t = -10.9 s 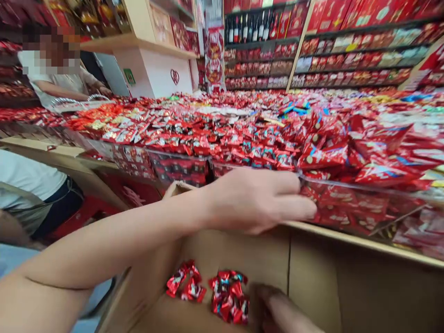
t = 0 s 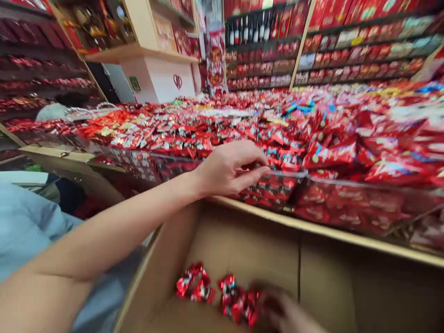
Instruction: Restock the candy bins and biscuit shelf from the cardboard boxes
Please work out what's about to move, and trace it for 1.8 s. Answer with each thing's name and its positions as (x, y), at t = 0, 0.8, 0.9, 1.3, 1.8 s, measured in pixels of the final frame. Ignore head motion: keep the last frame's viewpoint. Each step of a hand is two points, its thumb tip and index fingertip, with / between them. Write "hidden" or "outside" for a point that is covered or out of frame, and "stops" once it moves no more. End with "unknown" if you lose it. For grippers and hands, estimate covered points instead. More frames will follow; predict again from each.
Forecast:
small red and blue wrapped candy: hidden (260, 326) (257, 321) (250, 256) (239, 155)
left hand: (266, 175)/(265, 176) (276, 226)/(272, 225) (274, 220)/(272, 221) (258, 194)/(264, 193) (235, 155)/(238, 155)
right hand: (263, 308)/(262, 312) (261, 313)/(256, 301) (252, 307)/(248, 287) (234, 297)/(233, 293) (246, 156)/(247, 157)

